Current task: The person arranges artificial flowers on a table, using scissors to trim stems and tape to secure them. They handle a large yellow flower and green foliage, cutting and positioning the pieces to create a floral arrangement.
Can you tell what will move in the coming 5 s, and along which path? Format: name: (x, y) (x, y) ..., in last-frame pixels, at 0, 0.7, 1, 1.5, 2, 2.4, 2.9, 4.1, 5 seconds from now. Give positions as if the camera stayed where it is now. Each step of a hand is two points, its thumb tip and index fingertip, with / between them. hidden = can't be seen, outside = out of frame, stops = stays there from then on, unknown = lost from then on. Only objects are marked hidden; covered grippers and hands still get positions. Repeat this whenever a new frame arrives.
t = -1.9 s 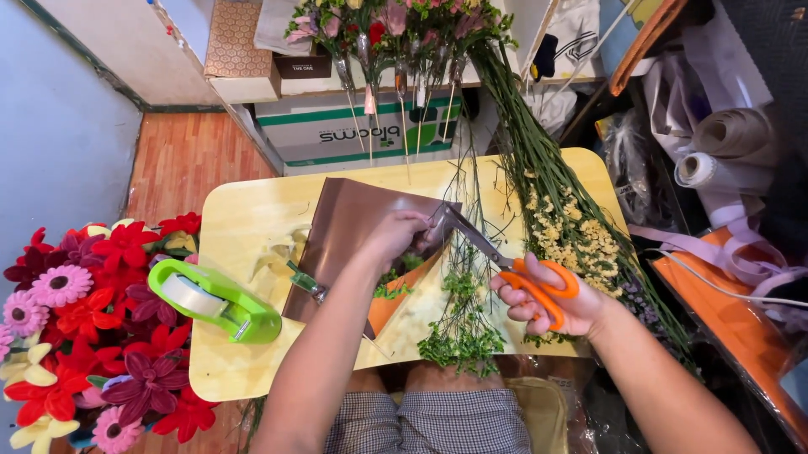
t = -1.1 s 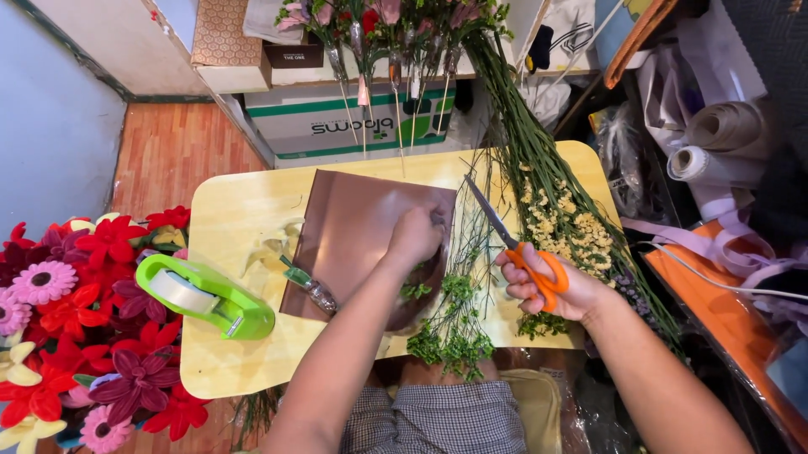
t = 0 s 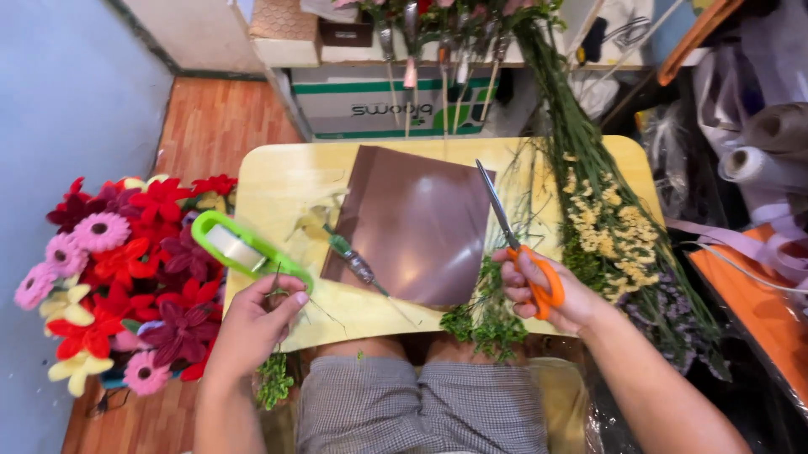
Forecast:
orange-handled scissors: (516, 247) (244, 348) (297, 340) (600, 278) (560, 270) (554, 270) (552, 247) (547, 229) (537, 232)
long branching green stem: (495, 296) (495, 296) (495, 296) (495, 296) (497, 278) (488, 281) (495, 278) (492, 286) (492, 285)
small green sprig: (273, 376) (191, 444) (227, 443) (396, 279) (396, 259) stops
left hand: (304, 296)/(304, 292) (191, 347)/(194, 336) (240, 336)/(258, 326) (430, 207)/(411, 197) (490, 206)/(491, 197) (476, 190)/(479, 187) (480, 207)/(480, 206) (507, 226)/(499, 211) (417, 165)/(418, 150)
right hand: (519, 255)/(496, 260) (228, 391)/(232, 350) (275, 383)/(281, 342) (566, 297)/(574, 276) (530, 295)/(552, 297) (532, 304)/(561, 293) (523, 274)/(552, 273) (533, 224)/(523, 225) (507, 248)/(518, 233)

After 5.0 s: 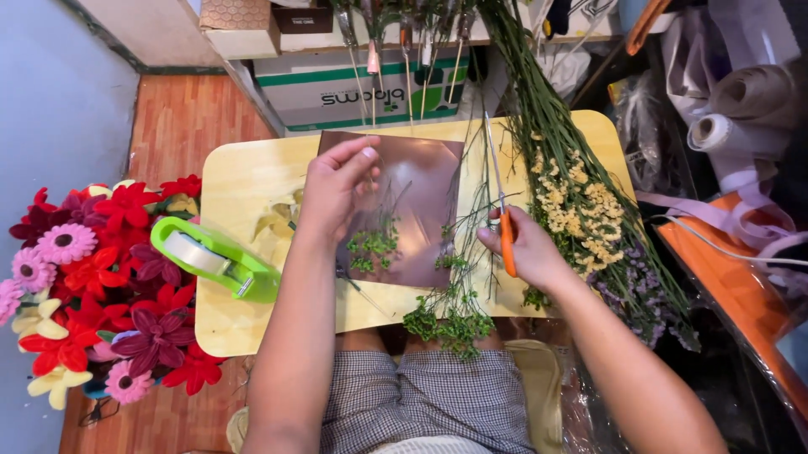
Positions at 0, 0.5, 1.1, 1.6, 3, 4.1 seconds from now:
orange-handled scissors: (504, 214) (416, 282) (468, 257) (526, 260) (530, 270) (547, 299)
thin green sprig: (360, 252) (326, 301) (329, 302) (352, 286) stops
left hand: (373, 154)/(374, 139) (355, 228)/(362, 223) (350, 217)/(349, 208) (468, 225)/(476, 221) (472, 253)/(461, 233) (454, 249)/(456, 249)
right hand: (474, 233)/(486, 216) (409, 314)/(405, 302) (465, 283)/(458, 273) (510, 280)/(507, 276) (509, 278)/(518, 292) (576, 309)/(520, 307)

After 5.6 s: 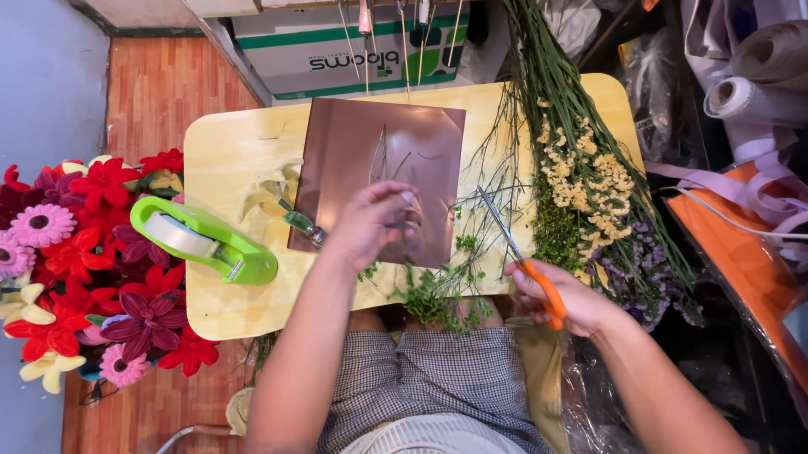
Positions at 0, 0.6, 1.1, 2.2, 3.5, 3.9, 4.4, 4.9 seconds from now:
orange-handled scissors: (523, 264) (529, 267) (550, 259) (536, 225) (575, 186) (496, 192) (514, 203) (511, 200)
long branching green stem: (470, 250) (470, 250) (476, 244) (474, 248) (470, 202) (433, 211) (385, 158) (184, 132)
left hand: (411, 197)/(413, 189) (356, 186)/(345, 183) (476, 262)/(478, 258) (478, 188)/(482, 194) (494, 231)/(490, 225) (431, 193)/(433, 184) (377, 161)/(394, 163) (177, 148)/(195, 165)
right hand: (514, 274)/(505, 281) (515, 282)/(509, 279) (547, 278)/(525, 268) (552, 246)/(509, 234) (576, 178)/(549, 181) (498, 187)/(471, 198) (499, 193)/(491, 197) (490, 200)/(489, 206)

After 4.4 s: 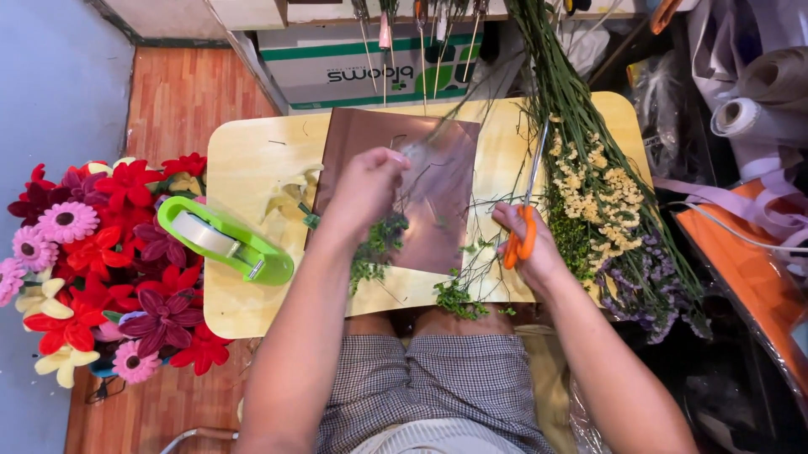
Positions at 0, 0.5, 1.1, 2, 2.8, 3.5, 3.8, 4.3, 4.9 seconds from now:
orange-handled scissors: (525, 212) (522, 209) (481, 240) (474, 238) (470, 267) (482, 265) (485, 267) (477, 259) (473, 211)
long branching green stem: (404, 164) (227, 132) (318, 168) (317, 196) (351, 197) (402, 170) (404, 157) (337, 125) (359, 169)
left hand: (398, 166)/(413, 169) (221, 146)/(236, 162) (308, 176)/(321, 182) (307, 205)/(320, 209) (346, 197)/(359, 201) (400, 175)/(410, 182) (398, 160)/(405, 168) (336, 121)/(342, 133) (350, 170)/(356, 180)
right hand: (510, 202)/(502, 206) (502, 209)/(500, 215) (456, 293)/(468, 235) (488, 263)/(452, 245) (465, 317)/(465, 282) (467, 308)/(474, 286) (470, 309)/(477, 284) (459, 307)/(465, 273) (441, 239)/(458, 215)

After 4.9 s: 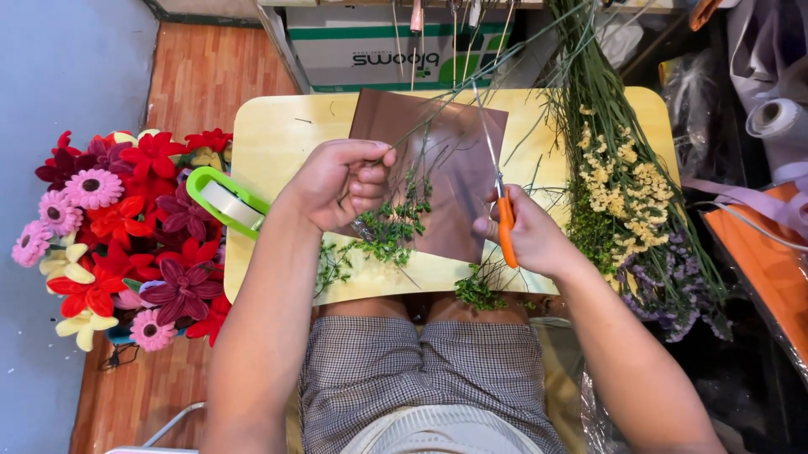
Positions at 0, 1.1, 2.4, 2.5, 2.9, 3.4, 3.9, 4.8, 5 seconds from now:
orange-handled scissors: (502, 197) (371, 279) (273, 228) (237, 245) (205, 282) (248, 272) (503, 145) (580, 211) (587, 211)
long branching green stem: (394, 148) (368, 98) hidden hidden hidden hidden hidden hidden hidden
forked green sprig: hidden (341, 258) (236, 342) (213, 362) (221, 394) (243, 369) (430, 239) hidden hidden
bushy green sprig: (480, 288) (480, 288) (480, 288) (480, 288) (480, 288) (480, 288) (480, 288) (483, 284) (477, 270)
left hand: (386, 148)/(391, 158) (364, 104)/(374, 115) (216, 341)/(216, 325) (234, 343)/(230, 332) (153, 355)/(147, 334) (216, 317)/(216, 313) (418, 179)/(417, 167) (511, 219)/(513, 215) (517, 201)/(514, 198)
right hand: (469, 223)/(485, 201) (335, 307)/(347, 288) (234, 262)/(257, 233) (203, 280)/(225, 251) (181, 325)/(192, 294) (226, 309)/(229, 271) (462, 168)/(484, 150) (544, 222)/(558, 213) (548, 226)/(566, 213)

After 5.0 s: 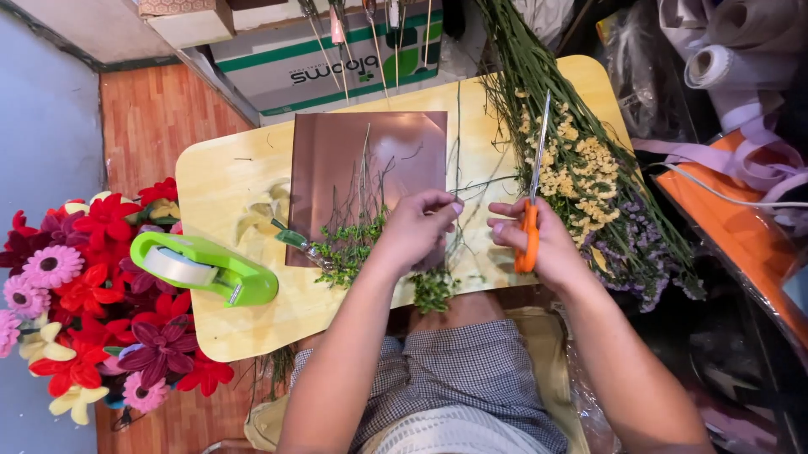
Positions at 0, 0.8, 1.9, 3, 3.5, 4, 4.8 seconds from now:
orange-handled scissors: (532, 206) (517, 204) (453, 163) (436, 280) (436, 273) (450, 268) (450, 211)
bushy green sprig: (433, 286) (406, 297) (352, 264) (345, 268) (352, 279) (362, 272) (393, 263)
left hand: (455, 211)/(456, 206) (411, 218)/(410, 209) (354, 202)/(352, 180) (366, 209)/(333, 162) (387, 220)/(352, 171) (387, 212)/(368, 184) (391, 202)/(371, 198)
right hand: (494, 229)/(512, 210) (475, 224)/(495, 200) (415, 190)/(440, 175) (475, 280)/(423, 302) (454, 282)/(428, 293) (462, 287)/(439, 282) (418, 233)/(439, 219)

